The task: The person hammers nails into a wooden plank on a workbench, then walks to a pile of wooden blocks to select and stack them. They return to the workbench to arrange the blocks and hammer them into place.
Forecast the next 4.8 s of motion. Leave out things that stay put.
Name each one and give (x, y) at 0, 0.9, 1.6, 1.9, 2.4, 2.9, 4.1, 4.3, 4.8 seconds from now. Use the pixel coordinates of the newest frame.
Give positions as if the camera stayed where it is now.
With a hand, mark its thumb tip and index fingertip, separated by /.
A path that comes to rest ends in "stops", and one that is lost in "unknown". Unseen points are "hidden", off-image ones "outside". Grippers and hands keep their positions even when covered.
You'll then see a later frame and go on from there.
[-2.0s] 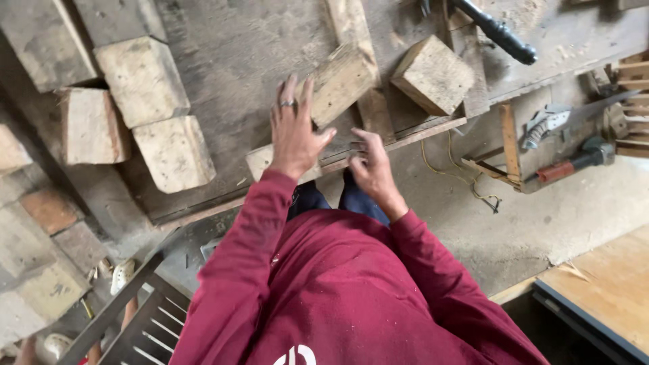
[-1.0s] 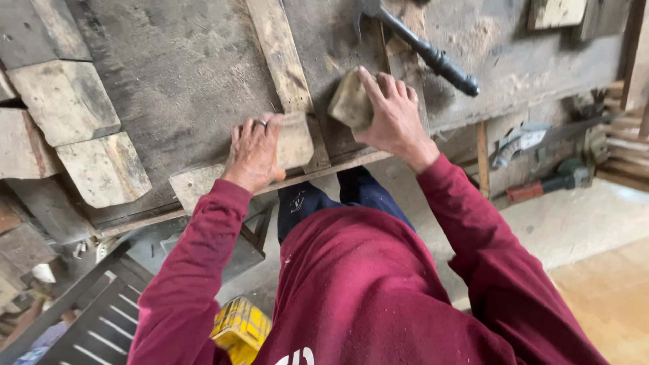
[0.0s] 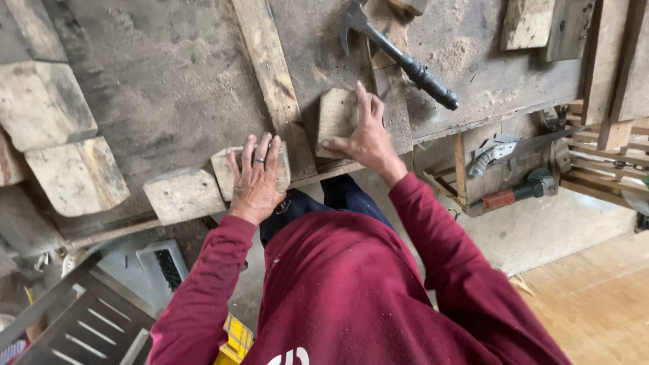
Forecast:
pale wooden block: (250, 169) (252, 173) (250, 178) (250, 178) (258, 175) (257, 170) (248, 161) (239, 153) (253, 178)
chamfered wooden block: (341, 123) (347, 139) (350, 147) (358, 132) (344, 154) (341, 152) (342, 153) (341, 149) (340, 155)
left hand: (287, 193)/(276, 138) (285, 198)/(275, 142) (328, 204)/(305, 138) (372, 168)/(327, 112) (288, 200)/(252, 162) (256, 194)/(243, 143) (251, 184)/(256, 137) (258, 184)/(246, 125) (277, 203)/(259, 154)
right hand: (326, 148)/(364, 86) (358, 172)/(333, 117) (361, 154)/(366, 145) (374, 169)/(393, 127) (354, 175)/(329, 145) (349, 178)/(327, 144) (355, 178)/(329, 143) (352, 177)/(330, 141) (351, 177)/(331, 134)

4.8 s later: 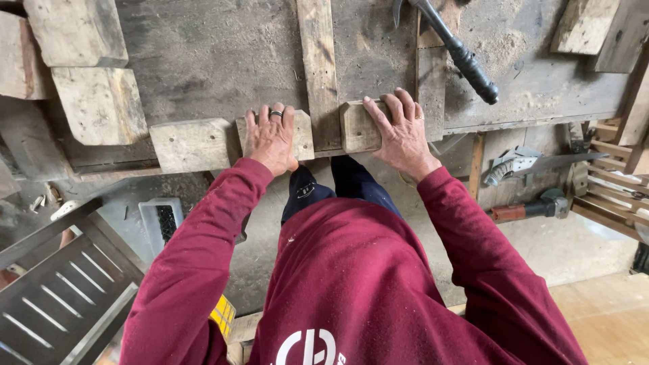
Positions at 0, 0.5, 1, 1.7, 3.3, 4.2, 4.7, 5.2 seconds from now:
chamfered wooden block: (369, 126) (376, 128) (373, 125) (370, 124) (414, 118) (405, 112) (401, 113) (426, 129)
pale wooden block with nail holes: (193, 145) (193, 145) (162, 155) (174, 147) stops
large stained wooden block: (100, 105) (100, 105) (100, 105) (87, 70) (91, 43) stops
weathered wooden plank: outside outside outside outside outside outside outside (500, 52)
left hand: (295, 166)/(287, 110) (284, 183)/(270, 109) (196, 174)/(185, 118) (120, 53)/(62, 6) (431, 126)/(414, 72) (437, 81)/(425, 81) (433, 81)/(419, 82) (421, 79)/(420, 67)
right hand: (376, 151)/(366, 100) (388, 152)/(376, 103) (382, 158)/(378, 102) (373, 156)/(373, 99) outside outside outside (484, 85)/(471, 115)

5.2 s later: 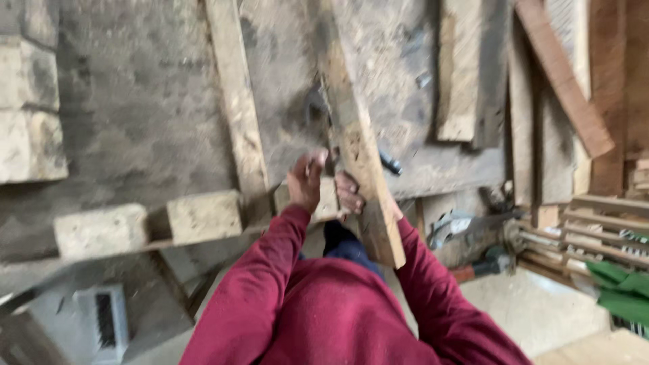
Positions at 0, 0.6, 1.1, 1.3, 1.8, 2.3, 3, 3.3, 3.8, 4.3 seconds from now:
weathered wooden plank: (355, 137) (284, 143) (263, 185) (265, 211) (295, 186) (299, 175) (263, 207) (262, 200) (265, 204) (269, 196)
claw hammer: (385, 160) (350, 127) (378, 133) (413, 178) (360, 238) (355, 239) (366, 250) (387, 279) (367, 276) (351, 240)
left hand: (323, 157)/(323, 147) (288, 150)/(276, 147) (239, 205)/(233, 186) (237, 230)/(232, 209) (291, 224)/(274, 174) (280, 168)/(280, 143) (330, 224)/(331, 162) (327, 217)/(331, 166) (326, 218)/(331, 168) (327, 212)/(329, 162)
right hand: (357, 160)/(354, 184) (370, 156)/(371, 148) (384, 155)/(388, 155) (396, 195)/(402, 193) (336, 257)/(340, 252) (344, 265)/(346, 264) (345, 270)/(345, 266) (371, 288)/(345, 279) (358, 275)/(331, 273) (337, 256)/(314, 264)

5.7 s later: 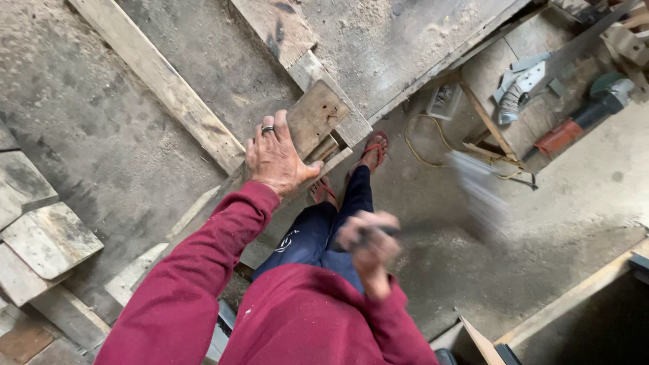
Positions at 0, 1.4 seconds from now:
claw hammer: (426, 229) (417, 181)
right hand: (366, 216)/(350, 227) (384, 223)/(377, 214)

